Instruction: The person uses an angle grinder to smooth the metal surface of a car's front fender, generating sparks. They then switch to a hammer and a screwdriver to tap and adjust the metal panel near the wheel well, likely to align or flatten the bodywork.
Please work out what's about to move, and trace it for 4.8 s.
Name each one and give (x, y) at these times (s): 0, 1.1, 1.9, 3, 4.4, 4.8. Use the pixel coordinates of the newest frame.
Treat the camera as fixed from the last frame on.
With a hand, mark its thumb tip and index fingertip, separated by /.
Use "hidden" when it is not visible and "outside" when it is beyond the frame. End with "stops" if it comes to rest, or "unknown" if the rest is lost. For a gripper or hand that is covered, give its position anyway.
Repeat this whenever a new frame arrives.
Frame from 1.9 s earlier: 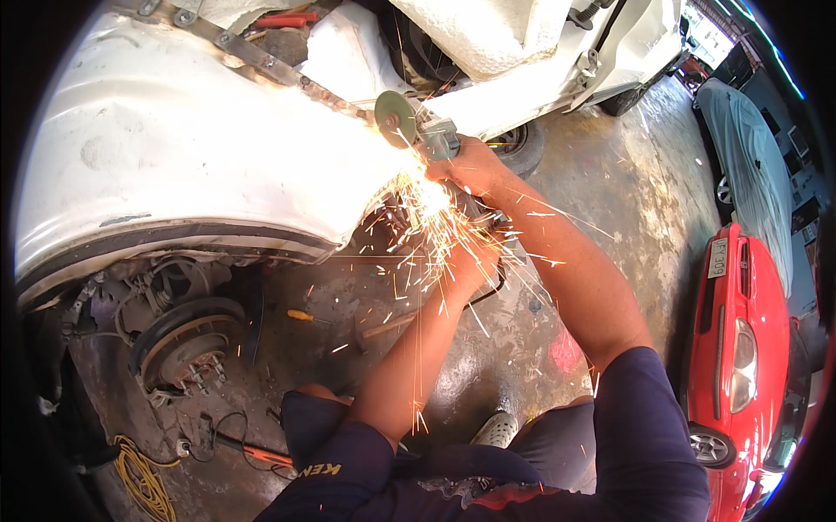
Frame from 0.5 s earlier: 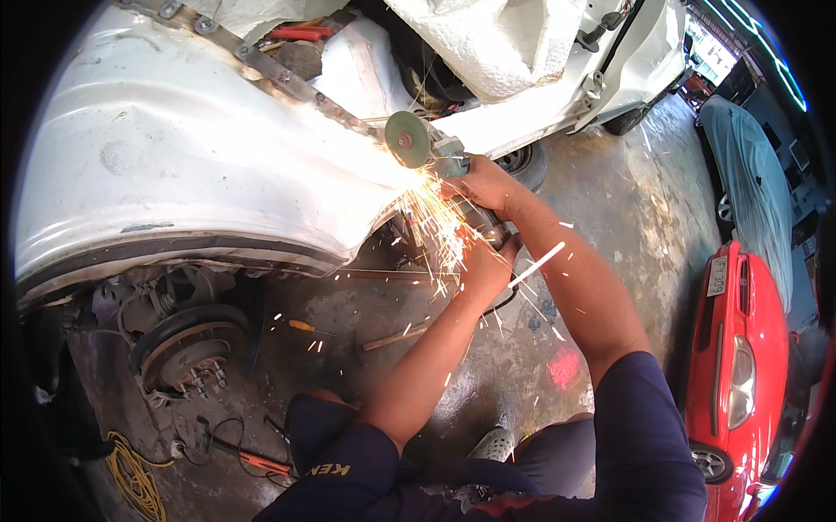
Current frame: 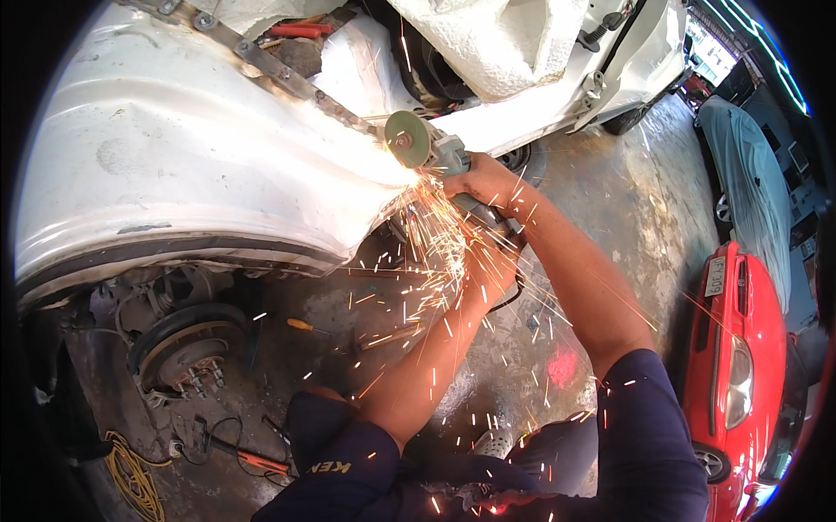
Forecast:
teal angle grinder with green disc: (455, 170) (447, 170) (452, 169) (457, 188) (489, 241) (483, 232)
left hand: (522, 234)/(485, 217) (521, 231)/(489, 221) (520, 228)/(489, 216) (512, 257)/(476, 226) (251, 208)/(254, 155) (505, 322)/(448, 273)
right hand: (441, 190)/(441, 181) (443, 190)/(449, 182) (442, 190)/(446, 175) (450, 198)/(450, 182) (486, 248)/(482, 233) (475, 242)/(473, 226)

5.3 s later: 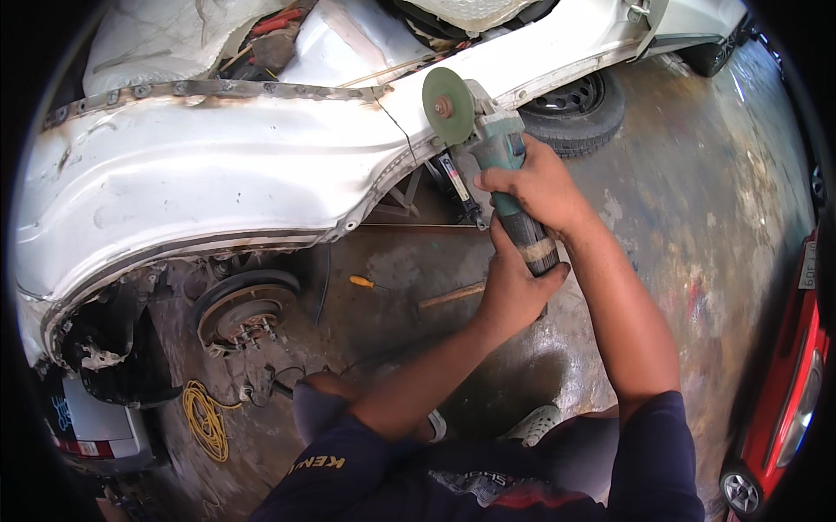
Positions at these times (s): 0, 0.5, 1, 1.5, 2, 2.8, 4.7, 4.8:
teal angle grinder with green disc: (500, 162) (454, 132) (452, 130) (454, 128) (446, 125) (478, 151) (603, 295) (603, 296)
left hand: (561, 263)/(514, 209) (545, 215)/(494, 178) (549, 204)/(501, 171) (556, 208)/(535, 183) (550, 199)/(523, 170) (570, 237)/(546, 207) (322, 356)/(314, 329) (313, 358)/(306, 334)
right hand: (484, 179)/(492, 155) (445, 150)/(463, 131) (447, 144)/(462, 129) (448, 143)/(467, 126) (446, 144)/(464, 126) (469, 171)/(481, 156) (596, 293)/(605, 300) (594, 295)/(603, 302)

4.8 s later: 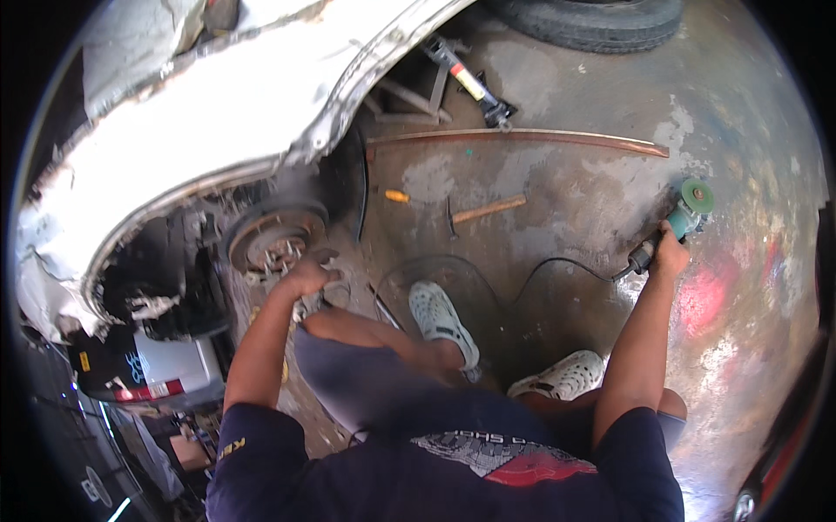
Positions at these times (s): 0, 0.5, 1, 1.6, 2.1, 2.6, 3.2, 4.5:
teal angle grinder with green disc: (671, 227) (678, 248) (669, 249) stops
wooden-handled hammer: (485, 210) (485, 210) (485, 210) (486, 233) (512, 154) (553, 122) (523, 149) (534, 150)
yellow-handled screwdriver: (402, 198) (402, 198) (402, 198) (421, 217) (455, 101) (447, 75) (447, 80) (446, 69)
left hand: (338, 277)/(335, 252) (397, 352)/(397, 349) (391, 234)/(393, 224) (432, 246)/(429, 230) (491, 114)/(487, 112) (478, 71)/(475, 70) (473, 73)/(475, 72) (470, 41)/(475, 35)
right hand: (663, 223)/(674, 234) (667, 247)/(678, 256) (585, 256)/(597, 249) (490, 236)/(495, 229) (500, 159)/(510, 153) (550, 113)/(556, 101) (526, 135)/(518, 136) (539, 134)/(531, 136)

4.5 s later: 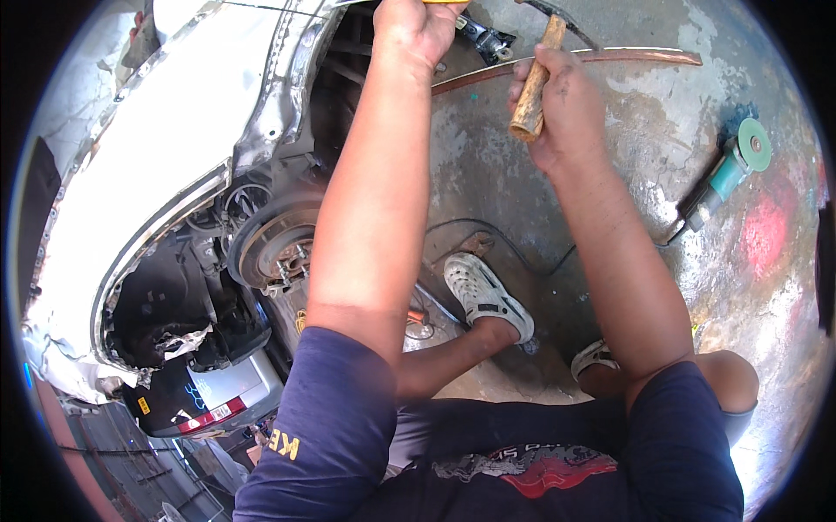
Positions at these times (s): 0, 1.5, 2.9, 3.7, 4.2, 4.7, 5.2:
wooden-handled hammer: (541, 69) (578, 36) (564, 49) (527, 91) (496, 94) (550, 75) (552, 51)
yellow-handled screwdriver: (392, 1) outside outside (412, 2) (403, 6) (365, 2) outside
right hand: (541, 47)/(531, 54) outside (559, 12)/outside (532, 68)/(511, 61) (496, 75)/(480, 53) (540, 38)/(517, 21) (546, 15)/(533, 23)

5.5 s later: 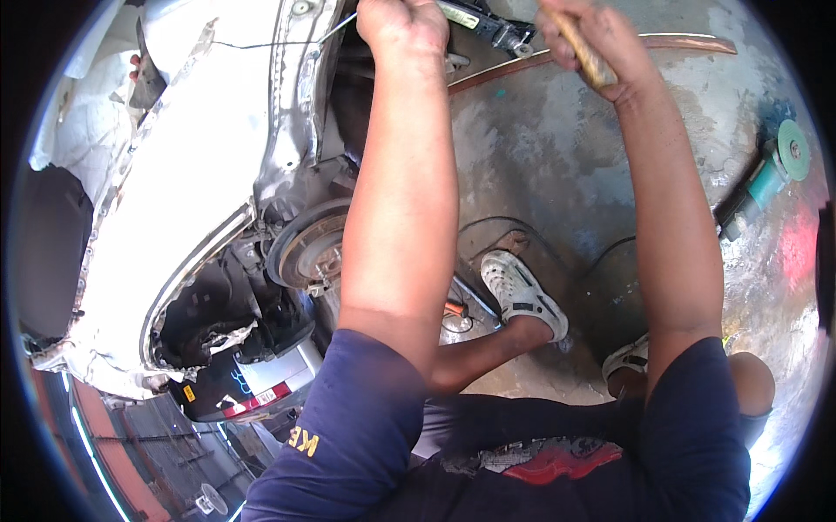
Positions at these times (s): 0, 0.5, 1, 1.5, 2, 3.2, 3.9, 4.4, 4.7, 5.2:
wooden-handled hammer: (571, 33) (560, 21) (543, 25) (556, 34) (551, 58) (556, 40) (543, 33) (540, 37) (550, 4) (539, 32)
yellow-handled screwdriver: (359, 14) (362, 9) (377, 13) (390, 72) (393, 44) (362, 30) (353, 39) stops
left hand: outside outside outside (408, 52)/(413, 58) (404, 23)/(418, 29) (361, 1)/outside (354, 5)/(363, 6) stops
right hand: outside/(535, 1) outside/(530, 4) outside/(509, 3) (539, 9)/(534, 23) (531, 37)/(518, 39) (538, 5)/(530, 13) (515, 2)/(510, 11) (518, 7)/(517, 20) outside (506, 0)/(509, 17)

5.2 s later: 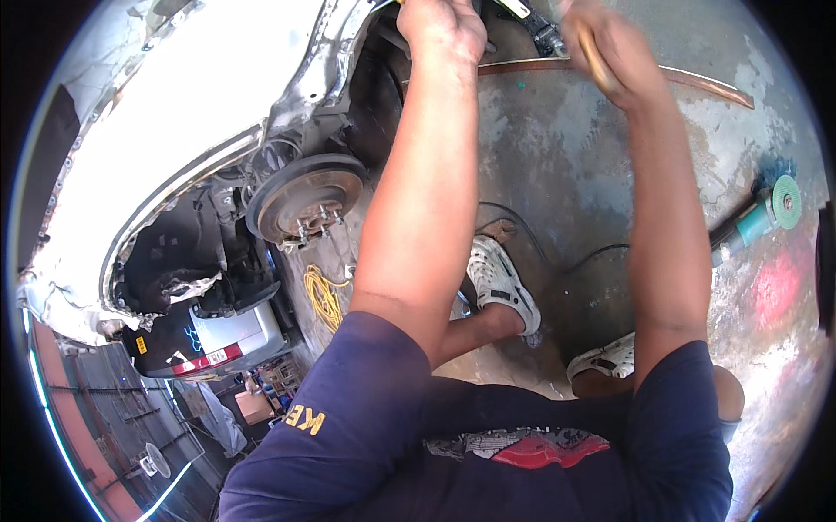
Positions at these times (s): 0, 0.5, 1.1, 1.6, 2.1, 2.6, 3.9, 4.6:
wooden-handled hammer: (585, 39) (578, 51) (582, 46) (570, 50) (572, 51) (547, 93) (531, 133) (543, 118)
yellow-handled screwdriver: (398, 3) (390, 6) (409, 29) (401, 47) (390, 85) (403, 92) (403, 74) hidden
left hand: outside outside (417, 8)/(427, 15) (430, 26)/(432, 43) (418, 72)/(422, 84) (415, 66)/(435, 78) (413, 34)/(438, 38) (395, 32)/(434, 23)
right hand: (565, 4)/(562, 19) (556, 24)/(548, 36) (566, 21)/(562, 38) (553, 37)/(548, 36) (559, 40)/(554, 36) (535, 76)/(528, 61) (524, 122)/(512, 123) (532, 85)/(525, 94)

